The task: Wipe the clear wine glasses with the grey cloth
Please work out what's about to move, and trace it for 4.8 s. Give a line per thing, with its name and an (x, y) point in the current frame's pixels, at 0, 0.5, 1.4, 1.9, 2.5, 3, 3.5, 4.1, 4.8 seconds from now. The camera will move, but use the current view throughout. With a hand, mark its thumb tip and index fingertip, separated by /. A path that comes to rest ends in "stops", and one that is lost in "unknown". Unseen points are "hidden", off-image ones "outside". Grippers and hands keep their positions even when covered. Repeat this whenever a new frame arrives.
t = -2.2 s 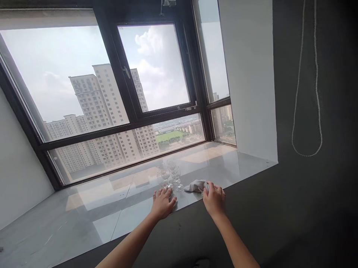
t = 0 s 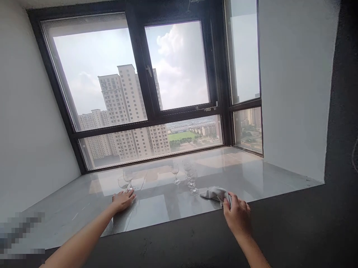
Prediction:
right hand: (226, 198)/(227, 194) (226, 203)/(229, 197) (226, 207)/(228, 197) stops

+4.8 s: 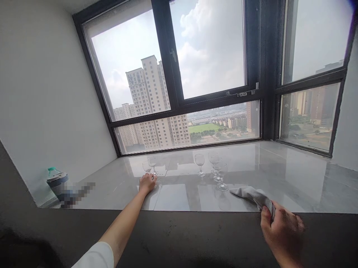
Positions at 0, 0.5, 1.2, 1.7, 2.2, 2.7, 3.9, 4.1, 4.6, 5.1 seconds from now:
grey cloth: (254, 197) (253, 196) (254, 196) (253, 196) (252, 195) (252, 194) (250, 194) (247, 192) (254, 182) (232, 190)
clear wine glass: (222, 173) (222, 173) (222, 173) (222, 173) (222, 173) (222, 173) (211, 179) (212, 180) (215, 180) (221, 189)
left hand: (155, 176)/(154, 178) (156, 176)/(154, 178) (155, 176)/(154, 178) (155, 176)/(154, 178) (153, 177)/(153, 178) (182, 190)/(184, 190) (216, 194)/(216, 196) (213, 192)/(213, 197) (217, 195)/(212, 202) (219, 199)/(212, 205)
right hand: (264, 209)/(266, 199) (264, 210)/(267, 201) (264, 209)/(268, 202) (264, 209)/(267, 200) (262, 207)/(267, 201) (263, 206)/(268, 200) (261, 203)/(265, 197) (257, 200)/(261, 195) (265, 187)/(268, 182) (241, 197)/(236, 188)

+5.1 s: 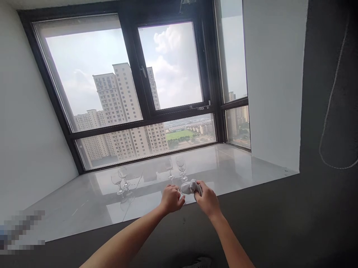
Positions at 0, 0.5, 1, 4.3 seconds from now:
right hand: (197, 190)/(195, 185) (202, 184)/(203, 180) (201, 187)/(200, 181) (198, 196)/(196, 190)

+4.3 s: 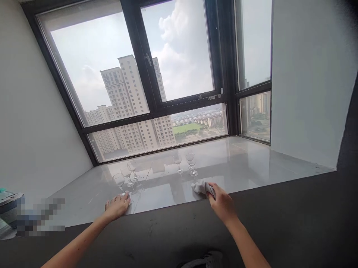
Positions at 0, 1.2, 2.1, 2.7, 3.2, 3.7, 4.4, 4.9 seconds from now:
grey cloth: (202, 188) (201, 187) (202, 185) (220, 173) (217, 175) (207, 182) (216, 175) (210, 180)
clear wine glass: (178, 162) (178, 162) (182, 177) (192, 178) (194, 179) (197, 184) stops
right hand: (209, 191)/(207, 185) (209, 191)/(206, 184) (210, 189)/(206, 183) (228, 177)/(230, 174) (223, 176)/(222, 170) (215, 183)/(209, 175) (223, 175)/(222, 169) (219, 183)/(212, 175)

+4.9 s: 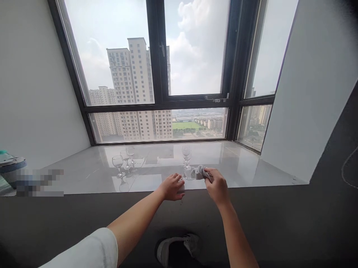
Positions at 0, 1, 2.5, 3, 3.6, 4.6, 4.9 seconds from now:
clear wine glass: (189, 174) (188, 172) (184, 169) (184, 168) (181, 167) (179, 168) (182, 168)
right hand: (208, 177)/(203, 170) (206, 175)/(203, 169) (213, 185)/(211, 175) (215, 183)/(216, 175) (209, 181)/(212, 176) stops

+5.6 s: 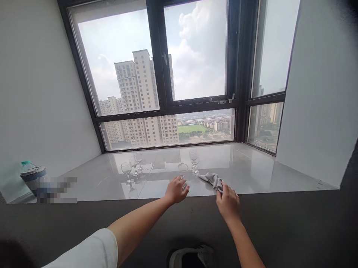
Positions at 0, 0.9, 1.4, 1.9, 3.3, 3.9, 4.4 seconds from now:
grey cloth: (212, 180) (212, 181) (211, 181) (212, 180) (211, 182) (206, 187) (206, 176)
clear wine glass: (183, 171) (155, 165) (145, 162) stops
clear wine glass: (195, 162) (195, 162) (195, 162) (195, 162) (181, 177) (178, 175) (181, 177)
right hand: (219, 190)/(220, 183) (220, 191)/(220, 185) (220, 192)/(220, 185) (220, 192)/(220, 184) (211, 189)/(216, 178) (209, 193)/(208, 188) (208, 177)/(212, 177)

